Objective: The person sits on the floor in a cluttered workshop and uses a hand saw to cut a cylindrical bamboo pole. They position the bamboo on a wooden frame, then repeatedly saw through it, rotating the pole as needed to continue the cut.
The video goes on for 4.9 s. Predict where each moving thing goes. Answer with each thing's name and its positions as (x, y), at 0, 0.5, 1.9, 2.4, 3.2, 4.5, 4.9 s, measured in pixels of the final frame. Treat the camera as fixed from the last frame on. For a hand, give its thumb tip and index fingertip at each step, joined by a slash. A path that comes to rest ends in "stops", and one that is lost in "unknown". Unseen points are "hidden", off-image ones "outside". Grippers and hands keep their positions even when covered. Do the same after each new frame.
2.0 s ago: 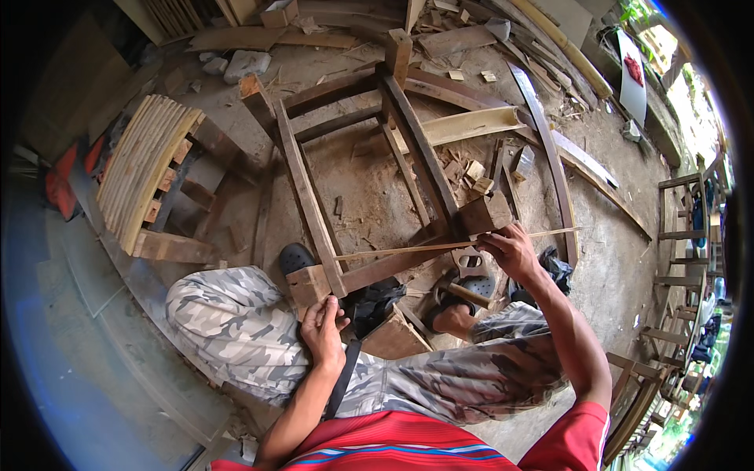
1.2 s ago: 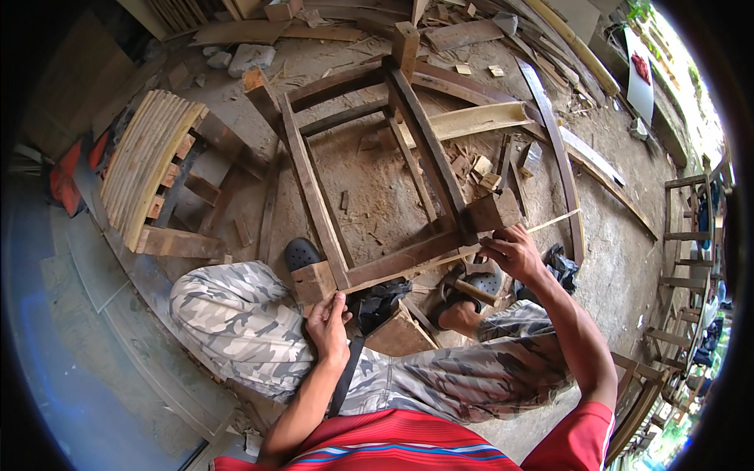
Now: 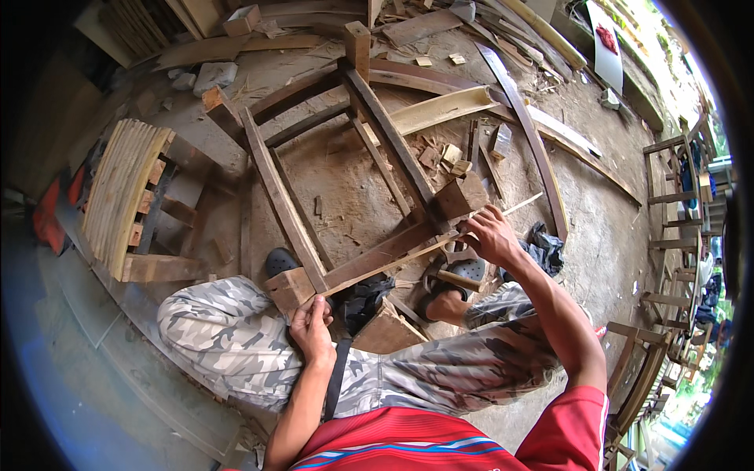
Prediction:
left hand: (319, 297)/(322, 297) (319, 296)/(321, 296) (332, 296)/(310, 300) (326, 289)/(310, 300) (347, 341)/(336, 332) (285, 173)/(249, 150) (323, 283)/(321, 273)
right hand: (461, 240)/(464, 227) (462, 228)/(465, 217) (452, 230)/(457, 220) stops

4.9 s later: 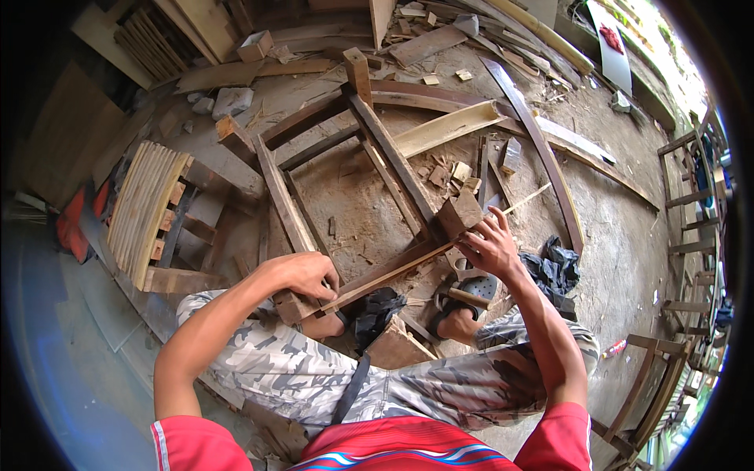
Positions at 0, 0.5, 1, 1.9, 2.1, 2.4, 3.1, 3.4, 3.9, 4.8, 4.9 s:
thin bamboo stick: (439, 251) (437, 251) (440, 248) (443, 245) (443, 245) (442, 245) (442, 246) (445, 243) (485, 250) (589, 215) (589, 221)
left hand: (331, 299)/(330, 290) (325, 306)/(330, 297) (327, 305)/(330, 299) (325, 304)/(327, 299) (325, 305)/(327, 298) (323, 304)/(328, 298) (323, 302)/(328, 298) (323, 303)/(327, 297) (323, 306)/(328, 299) (422, 155)/(414, 147) (426, 160)/(416, 150)
right hand: (458, 245)/(461, 238) (458, 244)/(461, 237) (458, 243)/(462, 236) (455, 244)/(461, 237) (455, 244)/(461, 237) (455, 244)/(462, 238) (454, 244)/(463, 238) (453, 244)/(464, 237) (500, 252)/(508, 243) (582, 212)/(587, 219) (581, 218)/(586, 224)

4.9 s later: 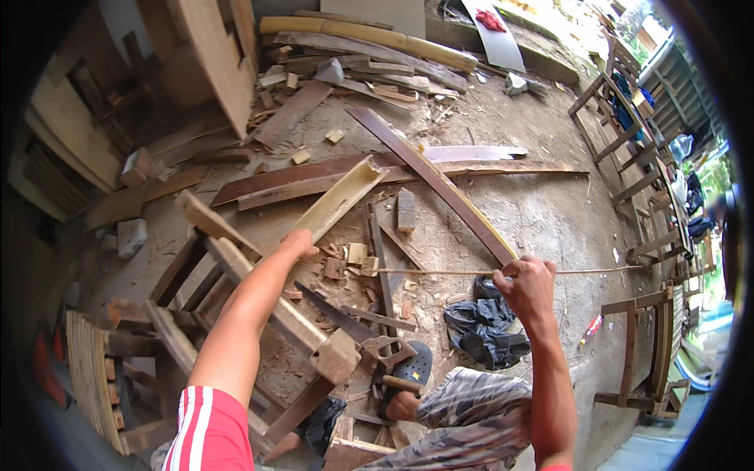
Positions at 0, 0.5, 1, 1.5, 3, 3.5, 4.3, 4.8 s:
thin bamboo stick: (507, 272) (506, 281) (504, 284) (505, 288) (501, 250) (440, 227) (417, 212) (442, 224)
thick split bamboo pole section: (328, 210) (324, 213) (323, 213) (378, 166) (279, 146) (107, 243) (198, 396) (270, 399)
left hand: (316, 253)/(305, 243) (321, 231)/(318, 232) (317, 249)/(292, 212) (378, 199)/(351, 174) (310, 196)/(281, 172) (170, 242)/(159, 219) (245, 405)/(216, 352) (328, 401)/(285, 349)
right hand: (495, 274)/(505, 275) (495, 284)/(504, 284) (493, 288)/(501, 285) (496, 292)/(505, 290) (509, 254)/(515, 255) (473, 242)/(476, 241) (475, 241)/(474, 235) (499, 256)/(498, 250)

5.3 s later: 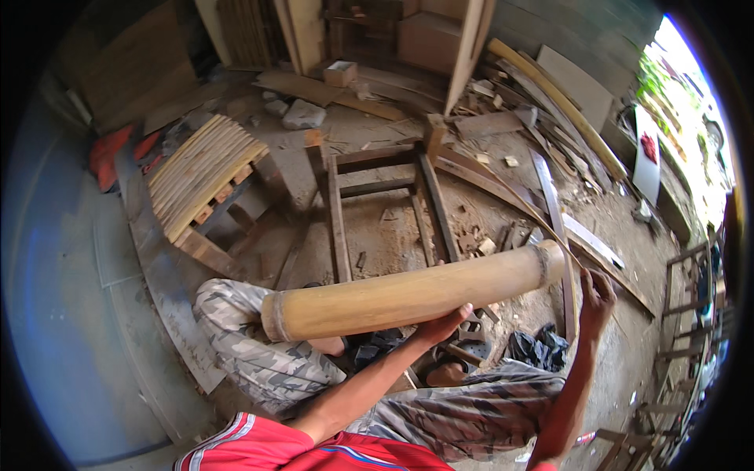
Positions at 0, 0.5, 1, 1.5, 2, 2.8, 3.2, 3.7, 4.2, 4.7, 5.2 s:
thin bamboo stick: (560, 241) (541, 247) (480, 251) (428, 283) (409, 284) (410, 288) stops
left hand: (470, 307)/(440, 265) (459, 302)/(434, 267) (450, 325)/(449, 318) (302, 356)/(303, 358) (284, 322)/(284, 313) (273, 319)/(273, 315) (268, 318)/(269, 315) (267, 318)/(266, 316) stops
right hand: (584, 273)/(585, 272) (571, 269)/(573, 269) (518, 254)/(521, 251) (465, 276)/(468, 271) (460, 275)/(461, 269) (447, 286)/(447, 275) (440, 288)/(440, 278) (440, 290)/(438, 279) stops

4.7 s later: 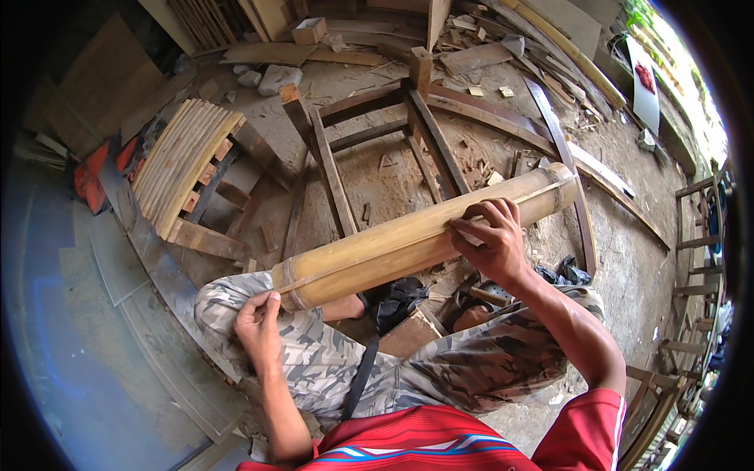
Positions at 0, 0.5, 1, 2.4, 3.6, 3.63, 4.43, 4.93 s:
thin bamboo stick: (430, 237) (434, 236) (448, 231) (466, 225) (475, 231) (476, 231) (550, 166) (546, 238)
thick split bamboo pole section: (424, 240) (424, 240) (424, 240) (432, 234) (432, 238) (432, 238) (436, 230) (451, 221)
left hand: (273, 295)/(272, 294) (273, 297)/(272, 296) (273, 300)/(277, 290) (431, 245)/(423, 210) (427, 243)/(424, 209) (427, 242)/(424, 208) (429, 238)/(419, 205) (427, 237)/(413, 201)
right hand: (456, 235)/(453, 223) (455, 237)/(456, 225) (452, 239)/(454, 228) (446, 239)/(450, 230) (445, 247)/(445, 235) (445, 246)/(445, 235) (481, 188)/(475, 181) (639, 208)/(637, 203)

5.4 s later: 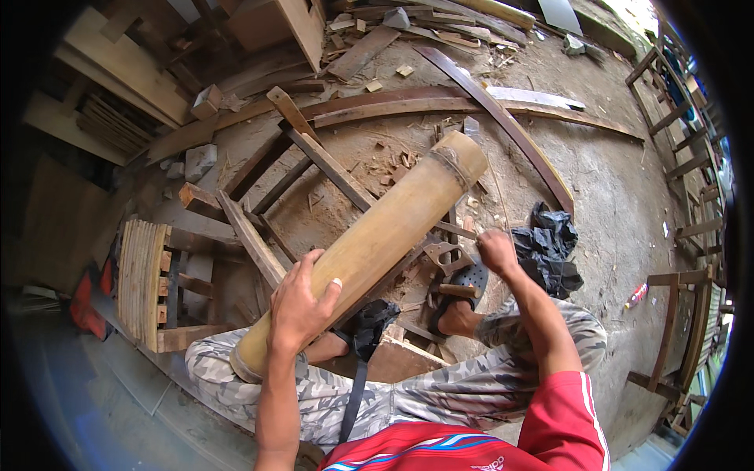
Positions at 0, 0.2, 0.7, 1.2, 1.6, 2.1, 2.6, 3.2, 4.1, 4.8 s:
thick split bamboo pole section: (368, 247) (368, 249) (366, 257) (361, 261) (354, 266) (361, 260) (366, 255) (376, 242) stops
hand saw: (439, 252) (439, 252) (448, 251) (488, 244) (562, 160) (332, 284) (356, 306) (369, 287) (372, 290) (361, 266)
left hand: (338, 281)/(320, 251) (340, 283)/(321, 252) (352, 280)/(332, 249) (357, 279)/(334, 249) (353, 278)/(331, 248) (349, 282)/(326, 249) (340, 284)/(321, 253) stops
right hand: (482, 246)/(484, 242) (435, 280)/(443, 268) (448, 265)/(452, 254) (502, 235)/(503, 228) (580, 215)/(579, 220) (434, 365)/(436, 339) (429, 383)/(432, 353) (418, 386)/(421, 353) (420, 397)/(425, 360) (395, 369)/(400, 330)

